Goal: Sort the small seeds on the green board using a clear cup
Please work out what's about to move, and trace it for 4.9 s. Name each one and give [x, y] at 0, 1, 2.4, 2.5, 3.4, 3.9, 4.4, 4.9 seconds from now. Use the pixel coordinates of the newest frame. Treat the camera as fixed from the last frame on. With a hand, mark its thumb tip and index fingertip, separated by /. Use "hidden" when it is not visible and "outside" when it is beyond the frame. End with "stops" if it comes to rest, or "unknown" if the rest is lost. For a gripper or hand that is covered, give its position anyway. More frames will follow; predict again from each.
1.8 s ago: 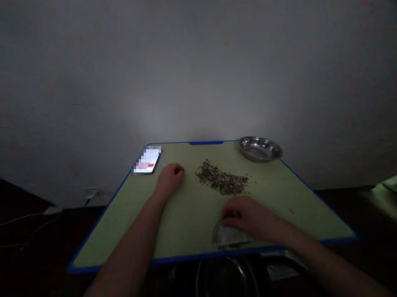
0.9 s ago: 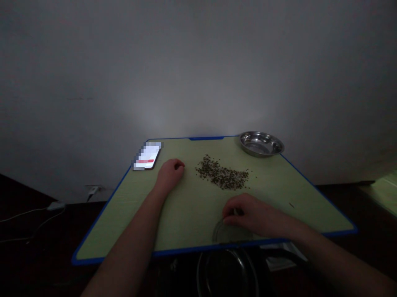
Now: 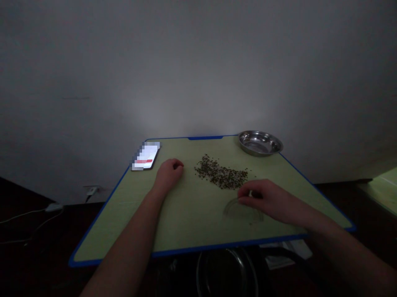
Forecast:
clear semicircular plastic scraper: [243, 211] [242, 207] [256, 173] [258, 173] [250, 184] [226, 179] [235, 171] [233, 180]
pile of small mixed seeds: [221, 174] [221, 174] [221, 174] [221, 174] [218, 175] [212, 175] stops
right hand: [239, 201]/[238, 204] [242, 198]/[243, 203] [253, 164]/[250, 165] [254, 163]/[251, 165] [249, 179]/[248, 177] [228, 170]/[224, 170] [232, 162]/[230, 158] [238, 181]/[233, 185]

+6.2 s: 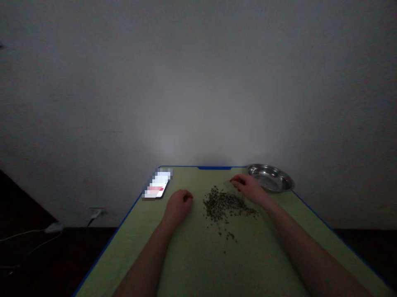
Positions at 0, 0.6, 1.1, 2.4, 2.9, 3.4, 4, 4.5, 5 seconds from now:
clear semicircular plastic scraper: [234, 188] [216, 204] [233, 198] [246, 188] [246, 188] [246, 185] [239, 189] [234, 200] [235, 213]
right hand: [233, 183]/[230, 184] [213, 194]/[212, 193] [228, 186]/[228, 186] [244, 181]/[241, 180] [243, 183]/[241, 180] [243, 180]/[241, 177] [237, 183]/[235, 184] [230, 192]/[227, 193] [232, 206]/[230, 209]

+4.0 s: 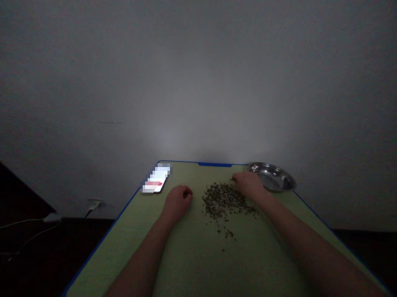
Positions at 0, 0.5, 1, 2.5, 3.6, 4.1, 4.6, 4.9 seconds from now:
clear semicircular plastic scraper: [239, 186] [234, 197] [234, 210] [259, 235] [253, 241] [248, 236] [245, 238] [235, 243]
right hand: [237, 180]/[235, 181] [230, 189]/[227, 189] [231, 203]/[230, 206] [253, 224]/[249, 224] [247, 227]/[241, 227] [243, 222]/[238, 222] [238, 224]/[234, 225] [229, 230]/[224, 233]

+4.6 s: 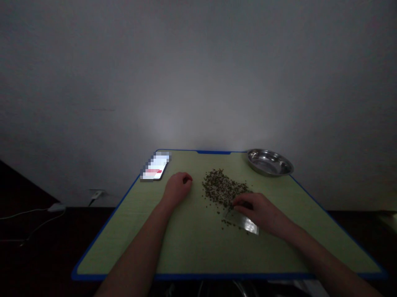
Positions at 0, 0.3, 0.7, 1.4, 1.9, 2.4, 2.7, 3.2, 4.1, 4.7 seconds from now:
clear semicircular plastic scraper: [243, 219] [232, 224] [236, 213] [238, 212] [234, 211] [225, 216] [241, 212] [242, 218] [228, 215] [224, 241]
right hand: [236, 207]/[232, 208] [228, 212]/[223, 215] [232, 205]/[228, 208] [231, 200]/[228, 202] [229, 198]/[225, 200] [220, 205]/[216, 209] [235, 201]/[232, 205] [237, 206]/[234, 210] [223, 205]/[220, 209] [217, 229]/[214, 231]

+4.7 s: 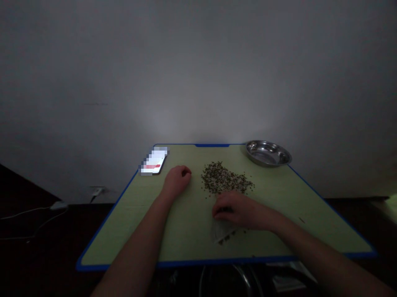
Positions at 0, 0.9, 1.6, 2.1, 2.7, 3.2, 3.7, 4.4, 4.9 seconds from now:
clear semicircular plastic scraper: [223, 229] [242, 228] [233, 241] [233, 244] [234, 245] [235, 247] [264, 187] [268, 186] [267, 191]
right hand: [216, 217]/[213, 220] [238, 215]/[233, 214] [226, 230]/[227, 231] [225, 236]/[226, 235] [225, 234]/[228, 236] [227, 239]/[231, 242] [268, 179]/[267, 186] [265, 180]/[267, 186] [263, 183]/[266, 191]

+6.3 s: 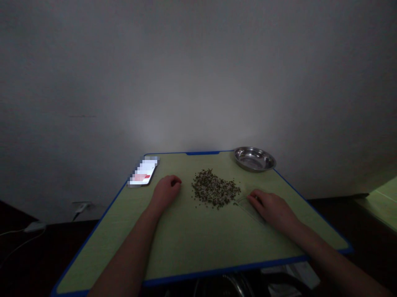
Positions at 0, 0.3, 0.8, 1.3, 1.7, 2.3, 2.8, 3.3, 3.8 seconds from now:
clear semicircular plastic scraper: [251, 206] [247, 207] [244, 208] [243, 210] [242, 210] [240, 210] [235, 213] [231, 223] [229, 248]
right hand: [249, 197]/[252, 203] [246, 198]/[248, 203] [242, 199]/[244, 204] [239, 198]/[243, 203] [239, 200]/[241, 204] [236, 201]/[239, 204] [231, 202]/[232, 203] [227, 212]/[231, 214] [221, 236]/[229, 236]

